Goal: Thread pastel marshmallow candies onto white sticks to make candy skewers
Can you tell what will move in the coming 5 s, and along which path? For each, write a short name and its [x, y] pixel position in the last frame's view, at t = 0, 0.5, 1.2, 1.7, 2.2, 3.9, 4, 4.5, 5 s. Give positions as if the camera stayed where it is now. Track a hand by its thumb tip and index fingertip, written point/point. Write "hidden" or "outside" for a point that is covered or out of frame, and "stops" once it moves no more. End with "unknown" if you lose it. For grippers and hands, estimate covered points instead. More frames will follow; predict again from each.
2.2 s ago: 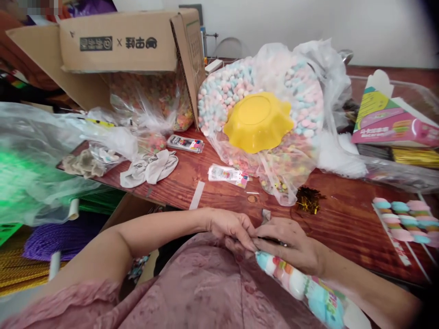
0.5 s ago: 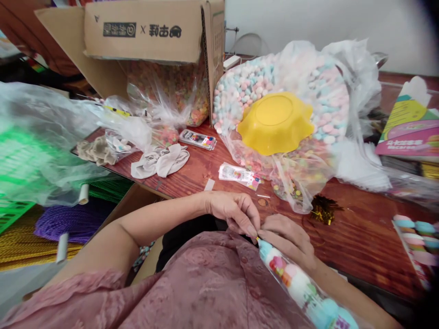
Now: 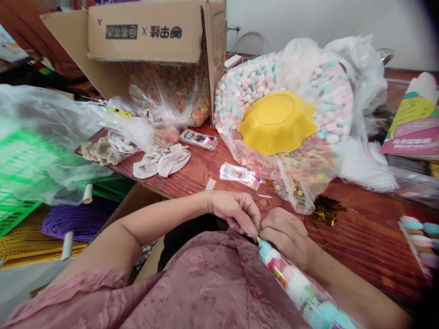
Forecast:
wrapped marshmallow skewer: [299, 288] [264, 193] [258, 200] [229, 228] hidden hidden hidden hidden hidden
pastel marshmallow skewer: hidden hidden hidden hidden hidden [331, 203] [306, 200] [288, 194] [282, 202]
clear printed candy wrapper: [240, 175] [240, 175] [240, 175] [240, 175] [240, 175] [255, 170] [254, 170] [250, 169] [256, 177]
gold twist tie: [259, 239] [264, 197] [262, 190] hidden hidden hidden hidden hidden hidden
left hand: [258, 241]/[255, 239] [260, 226]/[253, 233] [262, 203]/[267, 189] [213, 230]/[219, 227] [236, 186]/[237, 184] [244, 181]/[243, 182] [242, 181]/[242, 183] [243, 184]/[242, 187] [246, 189]/[245, 190]

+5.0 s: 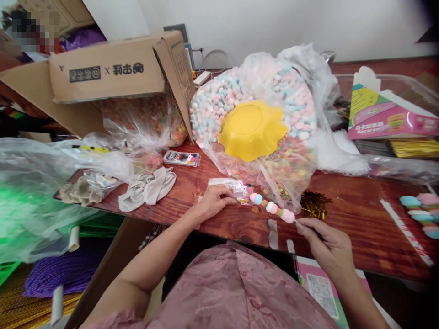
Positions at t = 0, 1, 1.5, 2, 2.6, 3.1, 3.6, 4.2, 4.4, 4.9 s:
pastel marshmallow skewer: [272, 207] [269, 220] [298, 229] [299, 225] [290, 221] [321, 221] [276, 214] [284, 219] [276, 221] [259, 215]
clear printed candy wrapper: [237, 193] [244, 210] [250, 213] [249, 213] [243, 212] [243, 215] [248, 213] [248, 213] [247, 214] [245, 217]
left hand: [236, 201]/[235, 202] [240, 210]/[240, 210] [241, 208]/[242, 209] [244, 208]/[245, 208] [243, 208]/[245, 208] [241, 207]/[244, 208] [241, 206]/[243, 207] [241, 207]/[242, 208] [242, 208]/[243, 208] [242, 215]/[243, 209]
right hand: [300, 225]/[295, 224] [303, 237]/[294, 234] [344, 249]/[332, 245] [321, 228]/[319, 237] [309, 232]/[307, 237] [388, 243]/[373, 239] [311, 234]/[304, 231] [320, 247]/[312, 240] [313, 245]/[304, 239] [291, 233]/[281, 229]

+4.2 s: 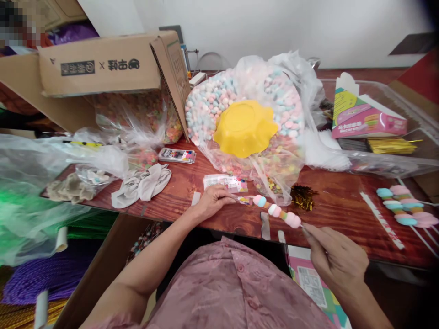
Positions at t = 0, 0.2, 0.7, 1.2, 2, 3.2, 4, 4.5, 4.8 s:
pastel marshmallow skewer: [275, 210] [267, 212] [252, 207] [244, 207] [242, 210] [242, 203] [237, 202] [237, 202] [240, 206]
clear printed candy wrapper: [241, 199] [240, 201] [237, 203] [232, 203] [231, 204] [237, 203] [233, 201] [234, 202] [238, 207]
left hand: [235, 200]/[236, 201] [236, 201]/[237, 202] [236, 208]/[237, 203] [228, 205]/[234, 196] [234, 208]/[236, 206] [234, 205]/[235, 199] [232, 203]/[230, 199] [231, 204]/[229, 199] [237, 209]/[235, 204]
right hand: [307, 234]/[300, 227] [301, 233]/[293, 228] [282, 222]/[272, 220] [280, 226]/[266, 220] [282, 227]/[268, 223] [259, 205]/[253, 210] [264, 210]/[258, 212] stops

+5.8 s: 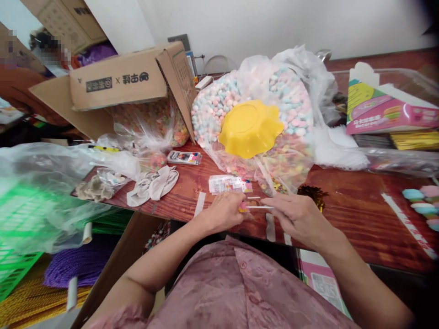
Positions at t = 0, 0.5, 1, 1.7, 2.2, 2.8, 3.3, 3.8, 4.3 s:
pastel marshmallow skewer: [241, 209] [214, 210] [232, 229] [245, 228] [235, 232] [249, 217] [244, 225] [258, 214] [237, 216]
clear printed candy wrapper: [241, 209] [213, 210] [232, 229] [245, 228] [235, 232] [249, 217] [244, 225] [258, 214] [237, 216]
gold twist tie: hidden hidden hidden hidden hidden hidden hidden [264, 216] [256, 208]
left hand: [248, 214]/[243, 209] [243, 214]/[250, 215] [250, 216]/[243, 228] [252, 210]/[246, 224] [253, 224]/[245, 230] [244, 217]/[243, 228] [257, 219]/[250, 227] [264, 219]/[258, 231] [253, 204]/[244, 214]
right hand: [271, 206]/[259, 208] [254, 214]/[247, 220] [257, 205]/[254, 210] [254, 210]/[251, 220] [257, 217]/[241, 211] [286, 227]/[277, 221] [319, 236]/[314, 236] [268, 218]/[265, 222] [262, 217]/[263, 224]

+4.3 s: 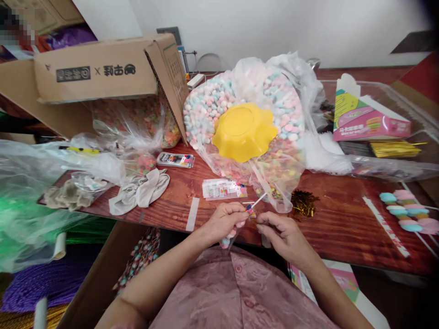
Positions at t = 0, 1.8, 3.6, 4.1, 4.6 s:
pastel marshmallow skewer: [235, 226] [234, 246] [248, 214] [252, 235] [239, 235]
clear printed candy wrapper: [235, 226] [234, 246] [248, 214] [252, 235] [239, 235]
gold twist tie: [253, 216] [255, 233] [258, 213] [248, 212] [239, 212]
left hand: [252, 213]/[241, 223] [261, 245]/[252, 249] [252, 218]/[256, 214] [239, 204]/[244, 203] [244, 222]/[248, 209]
right hand: [260, 225]/[261, 232] [266, 240]/[258, 246] [260, 219]/[260, 223] [244, 214]/[243, 220] [244, 214]/[242, 216]

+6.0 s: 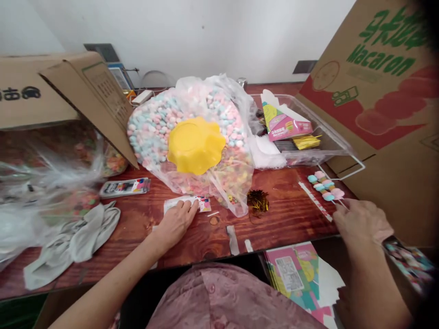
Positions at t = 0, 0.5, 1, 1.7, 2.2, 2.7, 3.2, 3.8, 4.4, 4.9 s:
pink-tipped marshmallow skewer: [329, 185] [329, 185] [263, 199] [222, 211] [213, 215] [209, 219] [208, 231] [212, 230] [212, 242] [213, 238]
clear printed candy wrapper: [191, 202] [191, 204] [191, 206] [193, 209] [193, 216] [196, 225] [198, 234] [201, 234] [204, 248] [201, 244]
left hand: [184, 213]/[197, 205] [185, 217]/[189, 219] [188, 217]/[190, 219] [188, 217]/[189, 220] [195, 230]/[194, 215] [202, 239]/[193, 225] [208, 254]/[200, 240] [208, 249]/[201, 240] [225, 287]/[220, 248] [212, 281]/[209, 217]

